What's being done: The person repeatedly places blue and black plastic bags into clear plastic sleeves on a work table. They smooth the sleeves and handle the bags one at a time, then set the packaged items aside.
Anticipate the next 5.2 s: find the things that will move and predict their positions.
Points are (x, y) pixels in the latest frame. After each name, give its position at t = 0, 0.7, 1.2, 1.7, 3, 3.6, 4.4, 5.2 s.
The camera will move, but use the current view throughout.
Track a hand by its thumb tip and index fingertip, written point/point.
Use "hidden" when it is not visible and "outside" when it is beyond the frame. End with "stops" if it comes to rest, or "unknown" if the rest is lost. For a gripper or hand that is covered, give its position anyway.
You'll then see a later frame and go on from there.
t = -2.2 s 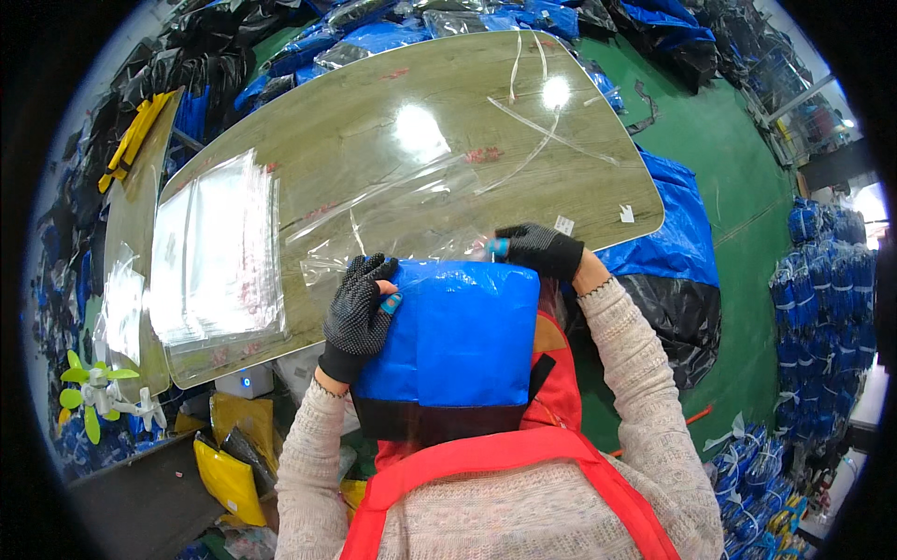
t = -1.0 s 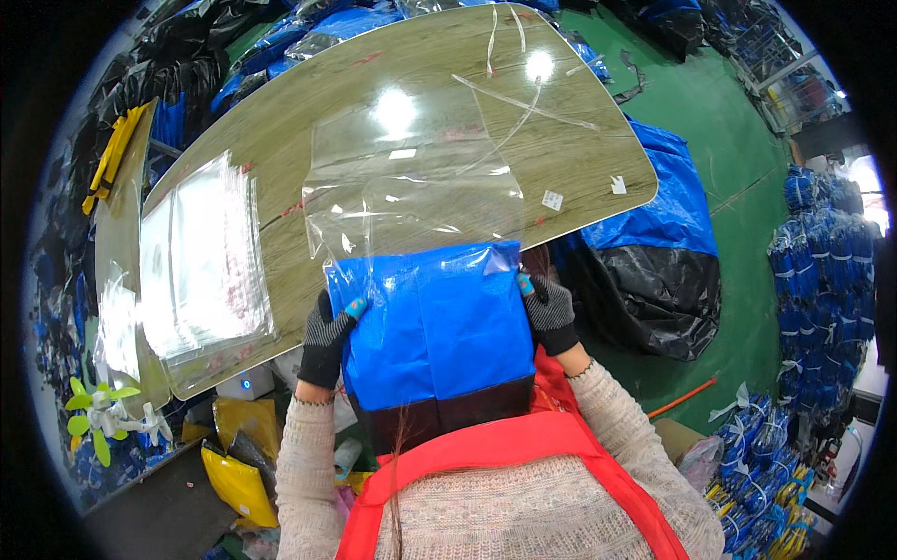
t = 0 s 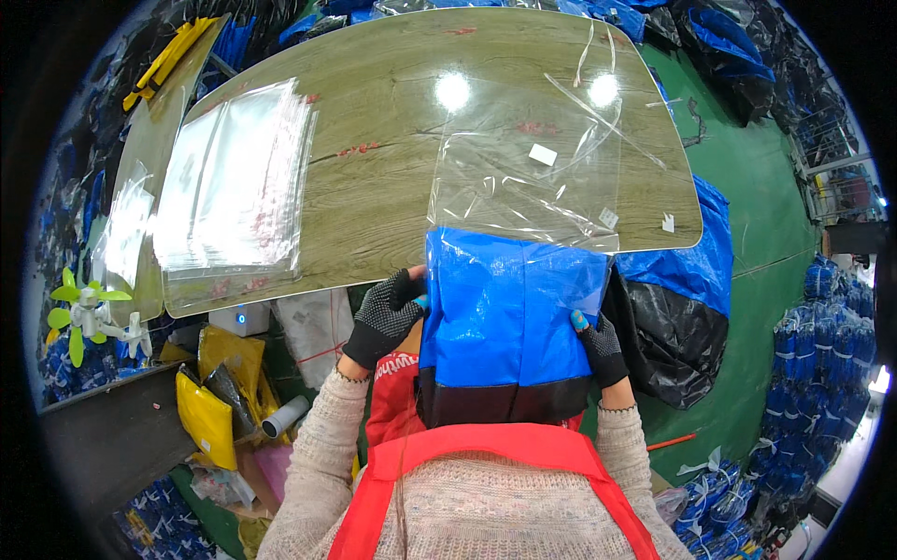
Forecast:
folded blue and black bag: (513, 330) (495, 335) (491, 327) (486, 333) (481, 349) (493, 349) (493, 343) (474, 337)
clear plastic sleeve: (524, 217) (489, 219) (504, 204) (494, 215) (497, 267) (505, 282) (498, 278) (477, 284)
left hand: (426, 297)/(425, 272) (409, 341)/(401, 325) (425, 304)/(417, 271) (436, 364)/(418, 339) (398, 301)/(413, 285) (414, 330)/(425, 301) (397, 322)/(402, 302) (411, 388)/(397, 353)
right hand: (572, 314)/(570, 308) (561, 338)/(556, 318) (556, 315)/(554, 292) (534, 359)/(542, 346) (548, 360)/(547, 325) (555, 358)/(554, 321) (577, 326)/(568, 302) (535, 401)/(537, 388)

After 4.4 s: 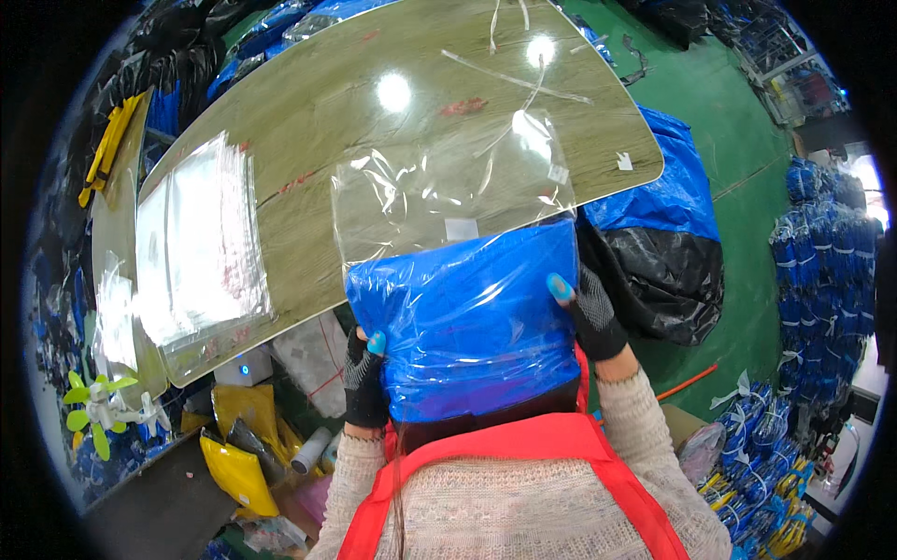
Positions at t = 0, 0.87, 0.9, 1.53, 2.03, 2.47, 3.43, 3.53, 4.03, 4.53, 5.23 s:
folded blue and black bag: (469, 332) (457, 328) (457, 328) (457, 326) (448, 217) (449, 169) (484, 47) (496, 29) (428, 132) (440, 131) (415, 32)
clear plastic sleeve: (457, 266) (445, 277) (446, 276) (444, 279) (410, 194) (411, 162) (429, 15) outside (428, 139) (439, 137) (404, 4)
left hand: (374, 335)/(376, 315) (409, 394)/(389, 364) (413, 394)/(387, 365) (418, 418)/(412, 384) (456, 308)/(454, 231) (541, 258)/(567, 187) (397, 149)/(385, 102) (458, 163)/(431, 125) (397, 210)/(339, 106) (245, 154)/(272, 137) unknown
right hand: (546, 294)/(536, 271) (532, 377)/(533, 363) (531, 375)/(535, 367) (532, 393)/(539, 340) (514, 285)/(539, 220) (543, 229)/(558, 184) (607, 168)/(569, 146) (591, 159)/(559, 138) (537, 183)/(571, 59) (593, 107)/(591, 84) outside

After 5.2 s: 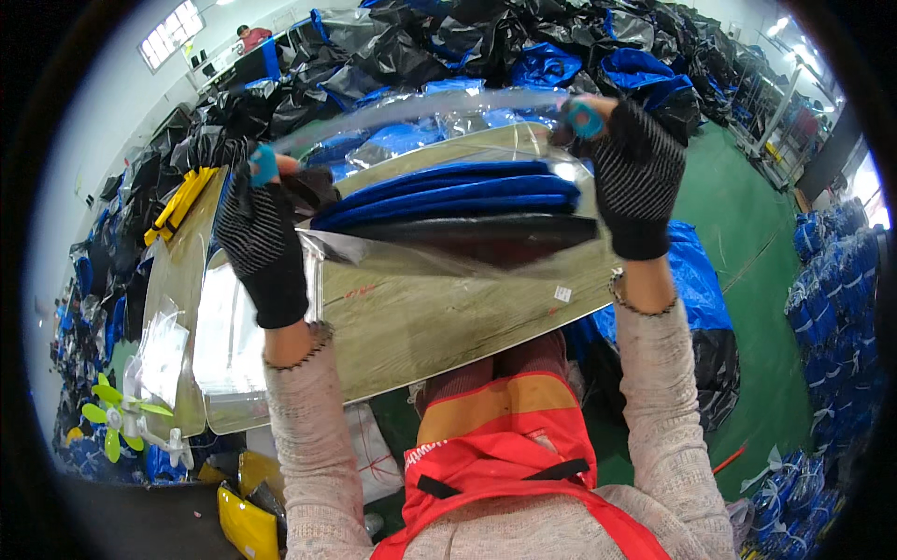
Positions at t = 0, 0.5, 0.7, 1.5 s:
folded blue and black bag: (451, 213) (481, 372) (482, 369) (490, 391)
clear plastic sleeve: (446, 196) (480, 361) stops
left hand: (268, 163)/(297, 162) (400, 296)/(411, 302) (405, 294)/(412, 299) (416, 297)/(417, 306)
right hand: (576, 117)/(569, 102) (540, 268)/(534, 270) (538, 275)/(533, 271) (540, 260)/(548, 259)

